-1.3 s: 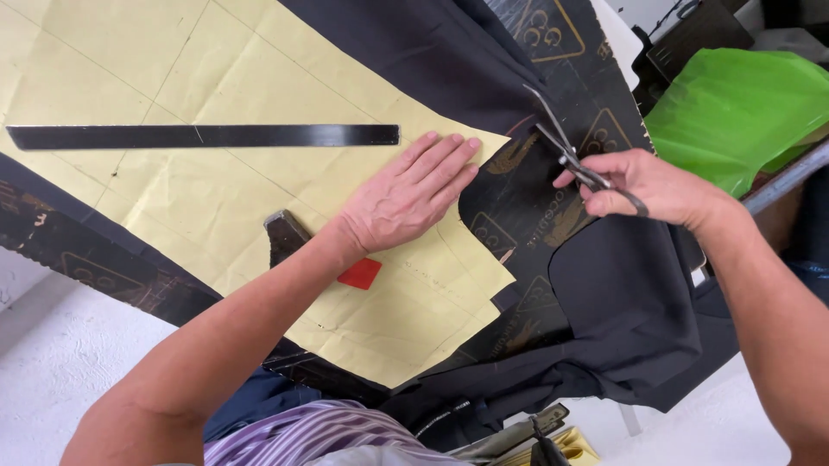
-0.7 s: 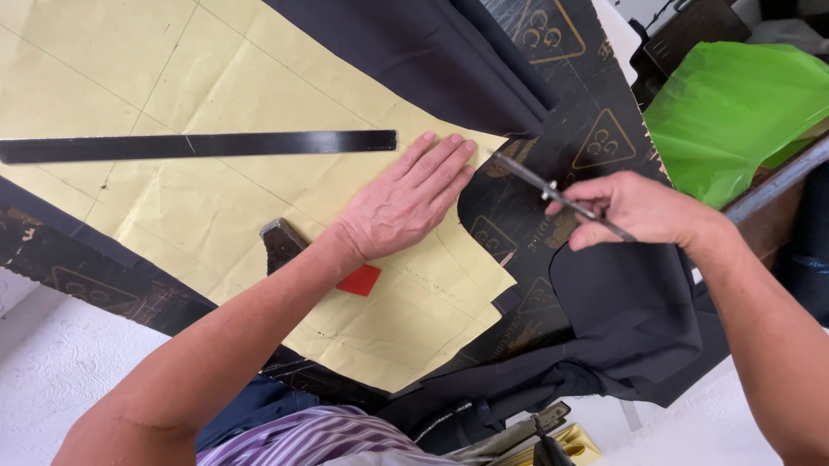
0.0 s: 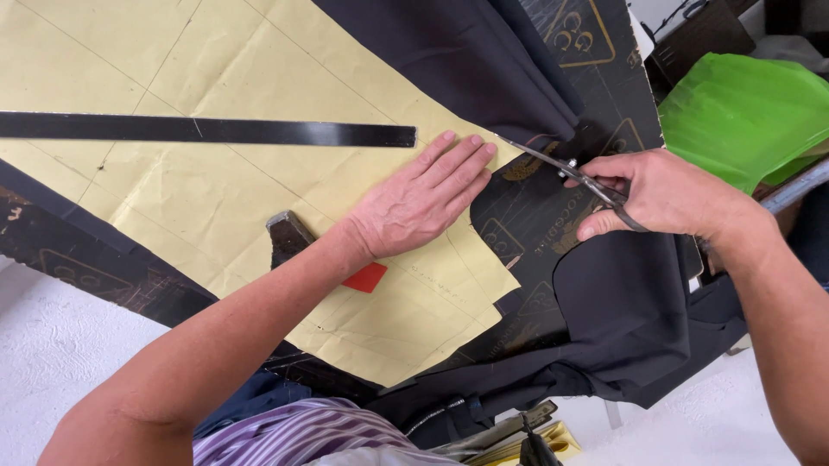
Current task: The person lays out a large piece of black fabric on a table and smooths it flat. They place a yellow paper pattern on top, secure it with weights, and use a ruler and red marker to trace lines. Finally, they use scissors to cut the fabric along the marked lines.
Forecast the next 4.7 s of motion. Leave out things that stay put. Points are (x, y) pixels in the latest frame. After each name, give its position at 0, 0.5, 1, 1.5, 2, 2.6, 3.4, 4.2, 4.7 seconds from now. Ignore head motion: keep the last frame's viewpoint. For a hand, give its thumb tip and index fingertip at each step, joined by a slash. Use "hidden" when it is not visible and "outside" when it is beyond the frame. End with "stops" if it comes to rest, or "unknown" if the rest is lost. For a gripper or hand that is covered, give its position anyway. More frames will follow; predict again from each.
metal tailor's scissors: (575, 173) (581, 167) (557, 170) (542, 169) (530, 163) (494, 154) (433, 107) (387, 73) (351, 51)
left hand: (467, 189)/(490, 169) (459, 187)/(478, 172) (395, 145)/(394, 119) (396, 146)/(395, 108) (397, 147)/(390, 98) outside outside outside outside
right hand: (579, 237)/(571, 188) (591, 230)/(605, 192) (560, 234)/(569, 189) (538, 228)/(551, 191) (517, 230)/(547, 206) (481, 215)/(530, 194) (419, 183)/(445, 158) (371, 152)/(420, 136) (332, 135)/(374, 113)

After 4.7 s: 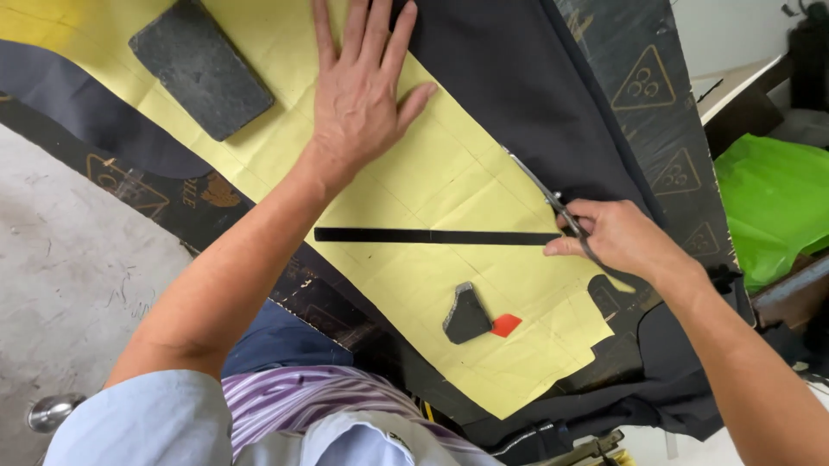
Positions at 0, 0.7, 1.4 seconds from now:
metal tailor's scissors: (556, 203) (524, 168) (500, 145)
left hand: (442, 78)/outside (440, 75)/outside outside
right hand: (543, 252)/(564, 237) (511, 222)/(527, 203) (487, 201)/(524, 193)

